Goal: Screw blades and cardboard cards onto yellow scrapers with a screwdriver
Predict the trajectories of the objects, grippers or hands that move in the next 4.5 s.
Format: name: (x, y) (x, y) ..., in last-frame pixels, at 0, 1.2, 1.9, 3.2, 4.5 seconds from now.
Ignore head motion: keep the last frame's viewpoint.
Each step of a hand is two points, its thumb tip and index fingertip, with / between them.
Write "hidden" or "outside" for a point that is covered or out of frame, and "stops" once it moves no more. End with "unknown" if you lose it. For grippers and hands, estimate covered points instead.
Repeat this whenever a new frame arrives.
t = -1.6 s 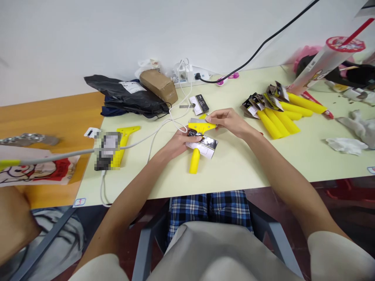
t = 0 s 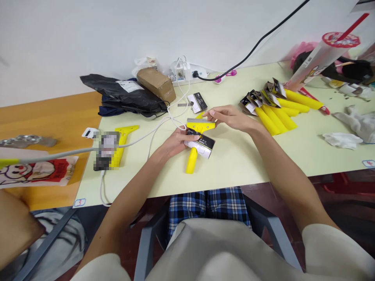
yellow scraper with card: (195, 146) (197, 142) (193, 137) stops
red-handled screwdriver: hidden (240, 126) hidden (194, 61) (188, 65)
left hand: (202, 138)/(203, 129) (201, 132)/(200, 125) (195, 127)/(195, 122) stops
right hand: (209, 114)/(201, 117) (247, 135)/(256, 133) outside (190, 22)/(197, 19) (195, 65)/(177, 25)

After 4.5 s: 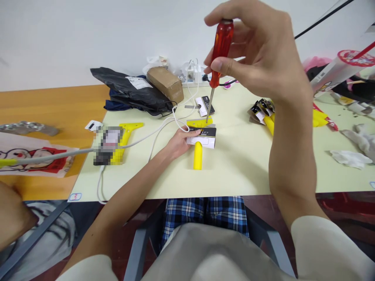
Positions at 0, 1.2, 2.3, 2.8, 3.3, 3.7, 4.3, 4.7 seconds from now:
red-handled screwdriver: (217, 70) (217, 75) (226, 66) (210, 73) (210, 73) (209, 78) stops
right hand: (216, 69)/(205, 27) (215, 77)/(206, 40) (223, 68)/(217, 28) (206, 79)/(198, 38) (205, 79)/(201, 38) (192, 87)/(197, 56) (208, 83)/(193, 46) (200, 87)/(195, 56)

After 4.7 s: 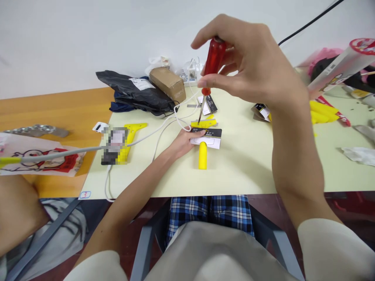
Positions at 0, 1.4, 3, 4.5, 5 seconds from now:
yellow scraper with card: (203, 143) (202, 143) (201, 154) (272, 147) (273, 146)
red-handled screwdriver: (210, 79) (208, 79) outside (332, 134) (314, 109)
left hand: (207, 131)/(207, 128) (208, 131)/(207, 128) (211, 130)/(211, 121) (242, 128)/(244, 120) (267, 109)/(258, 105)
right hand: (200, 85)/(195, 54) (197, 87)/(195, 56) outside/(371, 91) (303, 136)/(312, 137) (297, 114)/(303, 109)

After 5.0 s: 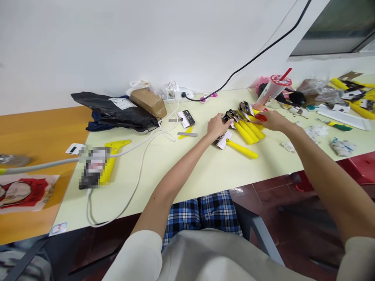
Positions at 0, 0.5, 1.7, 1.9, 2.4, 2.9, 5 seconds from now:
red-handled screwdriver: (262, 118) hidden (265, 143) (263, 133) (267, 131) hidden (277, 115)
yellow scraper with card: (238, 127) (238, 134) (248, 146) stops
yellow scraper with card: (246, 127) (246, 127) (246, 127) (246, 127) (242, 128) (247, 129) (252, 138)
left hand: (231, 119)/(225, 117) (233, 126)/(230, 120) (232, 144)/(239, 140) (228, 125)/(231, 121) (228, 114)/(225, 118) (229, 112)/(230, 116) (237, 129)/(236, 121)

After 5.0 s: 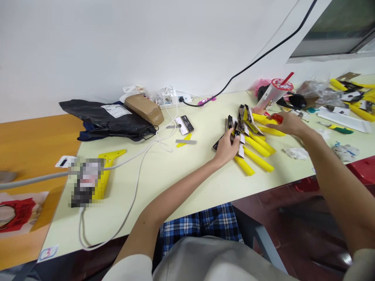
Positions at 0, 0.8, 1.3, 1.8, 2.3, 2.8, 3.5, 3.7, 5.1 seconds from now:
red-handled screwdriver: (278, 119) (268, 116) (267, 117) (266, 115) (268, 112) (274, 111) (197, 145) (195, 142) hidden
yellow scraper without card: (105, 172) (105, 172) (105, 172) (105, 172) (105, 172) (105, 172) (104, 162) (104, 160) (171, 181)
left hand: (238, 136)/(237, 128) (229, 115)/(232, 114) (232, 120)/(236, 119) (239, 127)/(244, 127) (239, 131)/(243, 129) (233, 134)/(236, 131) (117, 170)/(112, 159) (117, 163)/(110, 151) (173, 166)/(158, 154)
right hand: (265, 125)/(267, 122) (262, 122)/(265, 117) (260, 122)/(262, 117) (259, 119)/(262, 114) (259, 118)/(264, 114) (265, 107)/(271, 108) (188, 151)/(188, 140) (186, 149)/(186, 140) unknown

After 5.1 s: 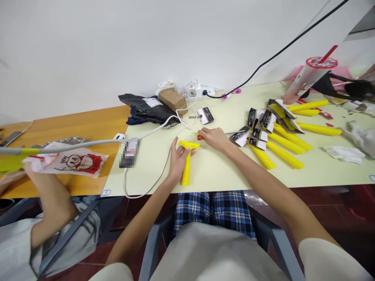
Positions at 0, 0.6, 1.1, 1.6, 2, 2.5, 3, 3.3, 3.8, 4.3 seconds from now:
red-handled screwdriver: hidden (216, 132) (217, 131) (213, 136) (217, 126) (217, 128) (223, 124) (222, 125) stops
yellow scraper without card: (187, 161) (205, 167) (205, 166) (205, 166) (205, 166) (205, 166) (207, 154) (211, 148) (208, 147) (197, 142)
yellow clamp plate: (203, 132) (203, 132) (201, 134) (201, 127) (201, 122) (202, 121) (205, 122) (203, 128) (205, 129) (203, 126)
left hand: (190, 148)/(179, 138) (206, 151)/(203, 137) (204, 135)/(204, 131) (201, 133)/(201, 135) (198, 125)/(197, 126) (210, 146)/(206, 139) (206, 144)/(202, 138) (206, 138)/(202, 130) (204, 133)/(202, 129) (200, 127)/(198, 125)

